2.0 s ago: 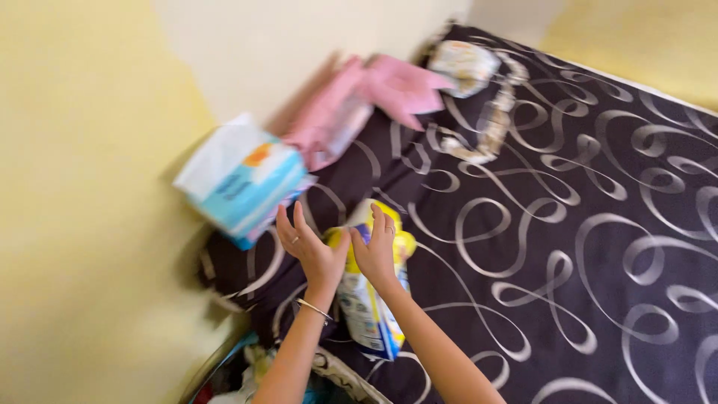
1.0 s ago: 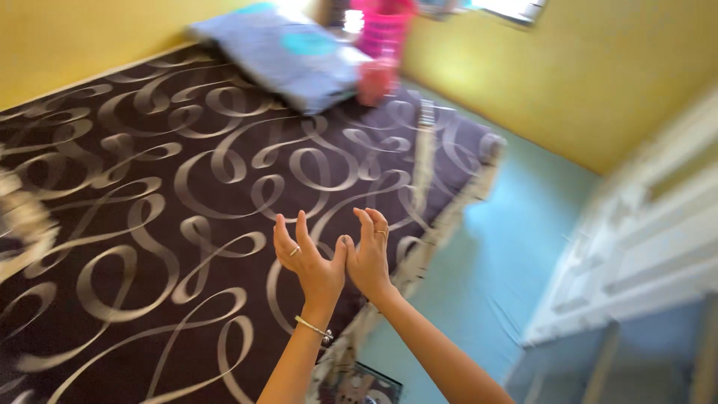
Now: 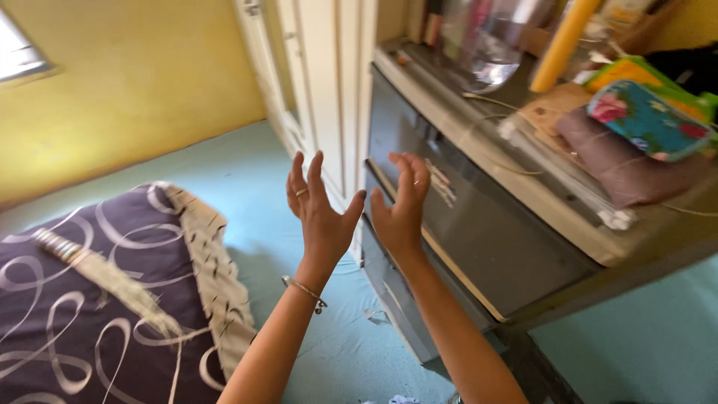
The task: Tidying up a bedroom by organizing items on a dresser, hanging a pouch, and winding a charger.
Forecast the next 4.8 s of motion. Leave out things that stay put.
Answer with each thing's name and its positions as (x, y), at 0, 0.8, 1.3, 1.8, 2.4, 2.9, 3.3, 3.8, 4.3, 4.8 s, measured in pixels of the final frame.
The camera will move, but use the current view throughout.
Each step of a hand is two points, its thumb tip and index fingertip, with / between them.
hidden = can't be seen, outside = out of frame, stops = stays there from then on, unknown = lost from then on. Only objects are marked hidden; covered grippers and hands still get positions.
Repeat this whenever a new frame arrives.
clear pitcher with orange lid and handle: (503, 40) (480, 49) (492, 44) (426, 67) (403, 86) (409, 79) (387, 82) (341, 64) (259, 119) (197, 157)
clear drinking glass: hidden (565, 41) (565, 41) (565, 41) (565, 41) (565, 41) (565, 41) (482, 20) (294, 34) (229, 117)
left hand: (362, 196)/(319, 154) (472, 134)/(455, 95) (458, 124)/(446, 88) (429, 94)/(432, 101) (417, 96)/(422, 105) (442, 85)/(435, 106) (432, 87)/(418, 105) (386, 69)/(375, 88) (293, 126)/(292, 141) (222, 167)/(232, 182)
right hand: (375, 190)/(390, 155) (509, 63)/(552, 42) (508, 56)/(526, 48) (442, 106)/(454, 99) (431, 147)/(427, 129) (477, 83)/(504, 62) (488, 84)/(539, 71) (447, 67)/(498, 47) (313, 77)/(356, 43) (239, 144)/(269, 103)

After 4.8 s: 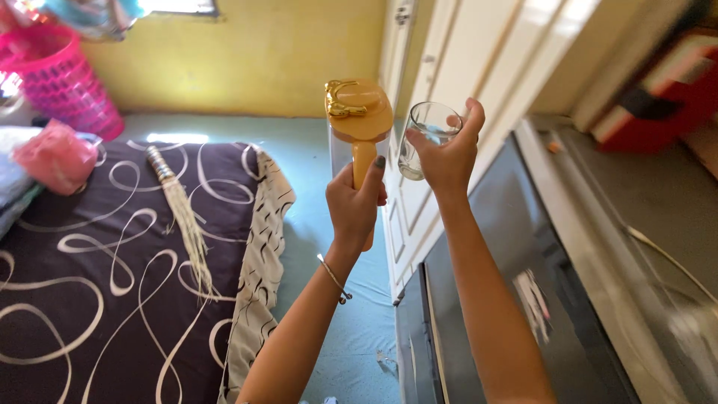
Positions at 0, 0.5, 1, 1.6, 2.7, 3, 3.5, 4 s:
clear pitcher with orange lid and handle: (359, 137) (296, 106) (292, 74) (302, 74) (331, 73) (334, 82) (336, 94) (334, 99)
clear drinking glass: (427, 139) (330, 92) (319, 48) (321, 38) (341, 40) (346, 55) (347, 76) (343, 82)
left hand: (378, 159)/(379, 179) (311, 128)/(312, 144) (300, 95)/(299, 105) (303, 92)/(303, 96) (322, 84)/(323, 86) (322, 92)/(324, 94) (325, 103)/(326, 105) (319, 106)/(323, 107)
right hand: (409, 132)/(471, 99) (337, 111)/(379, 78) (326, 86)/(358, 57) (326, 80)/(351, 57) (342, 76)/(363, 63) (347, 90)/(363, 76) (346, 104)/(360, 92) (344, 107)/(357, 96)

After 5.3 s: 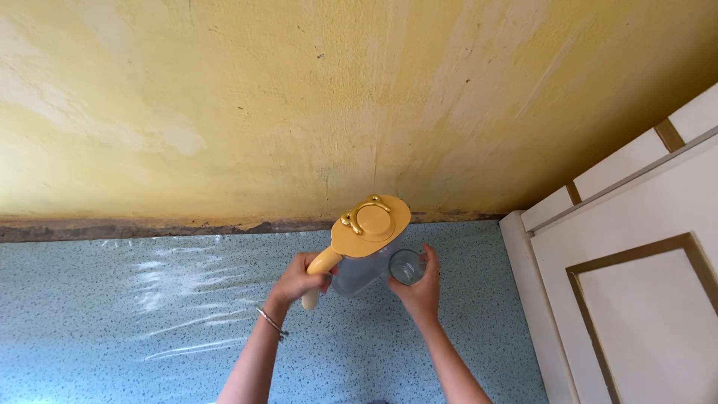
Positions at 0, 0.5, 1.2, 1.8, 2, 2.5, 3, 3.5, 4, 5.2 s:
clear pitcher with orange lid and handle: (367, 240) (373, 224) (361, 212) (376, 238) (404, 239) stops
clear drinking glass: (406, 266) (410, 258) (411, 246) (411, 249) (432, 257) stops
left hand: (324, 279)/(333, 274) (325, 237)/(321, 231) (303, 210)/(307, 196) (345, 255)/(334, 211) (353, 260)/(340, 214) (379, 255)/(353, 219) (396, 286)/(363, 243) (426, 338)/(395, 268) outside unknown
right hand: (388, 279)/(425, 245) (388, 274)/(423, 242) (389, 256)/(418, 228) (388, 253)/(418, 227) (389, 256)/(411, 234) (380, 250)/(398, 225) (398, 278)/(415, 250) (429, 320)/(456, 275) outside unknown

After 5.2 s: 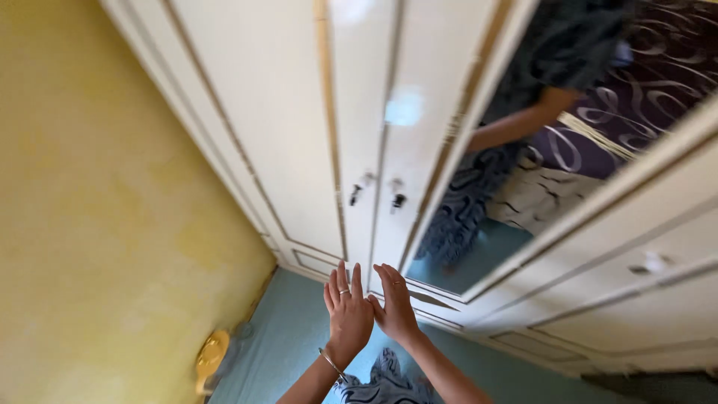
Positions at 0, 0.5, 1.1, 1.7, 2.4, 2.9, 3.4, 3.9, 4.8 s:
left hand: (366, 303)/(356, 280) (423, 306)/(423, 271) (562, 378)/(579, 345) outside/(703, 400) outside outside outside outside outside
right hand: (370, 296)/(375, 266) (425, 305)/(442, 278) (565, 381)/(598, 364) outside outside outside outside outside outside

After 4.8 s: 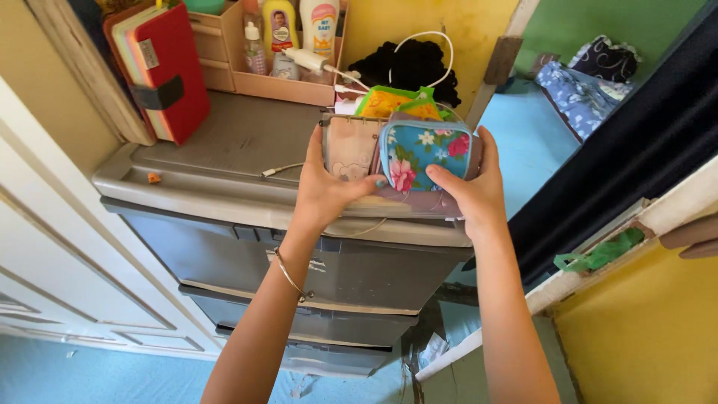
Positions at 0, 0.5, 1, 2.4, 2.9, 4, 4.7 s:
stack of floral purse, mauve wallet and clear binder: (401, 160) (405, 161) (336, 140) (263, 108) (283, 111) (293, 116) (295, 119)
yellow pouch with green trim and strap: (398, 105) (398, 105) (398, 105) (383, 132) (379, 133) (384, 124) (385, 105)
left hand: (380, 177)/(321, 126) (354, 177)/(315, 118) (348, 162)/(292, 144) (252, 117)/(235, 107) (265, 117)/(264, 107) (268, 127)/(283, 115) (268, 131)/(303, 115)
right hand: (429, 169)/(473, 126) (442, 167)/(459, 126) (361, 160)/(448, 119) (400, 104)/(415, 111) (384, 105)/(385, 114) (404, 76)/(402, 85) (389, 83)/(397, 100)

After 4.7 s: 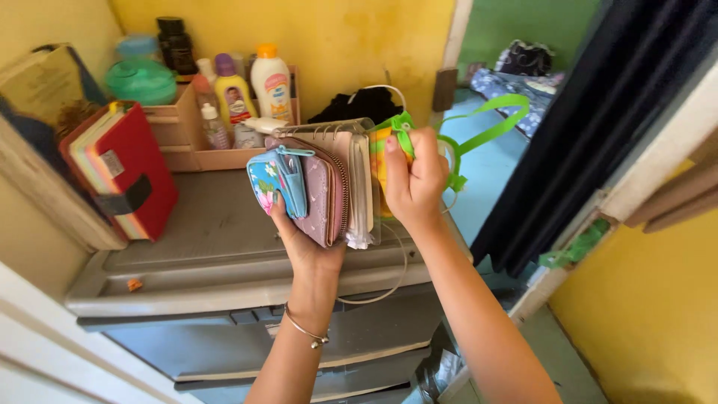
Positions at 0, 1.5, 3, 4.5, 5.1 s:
stack of floral purse, mauve wallet and clear binder: (314, 189) outside outside hidden outside
yellow pouch with green trim and strap: (395, 159) hidden hidden outside outside
left hand: (277, 195)/(306, 173) outside outside outside outside

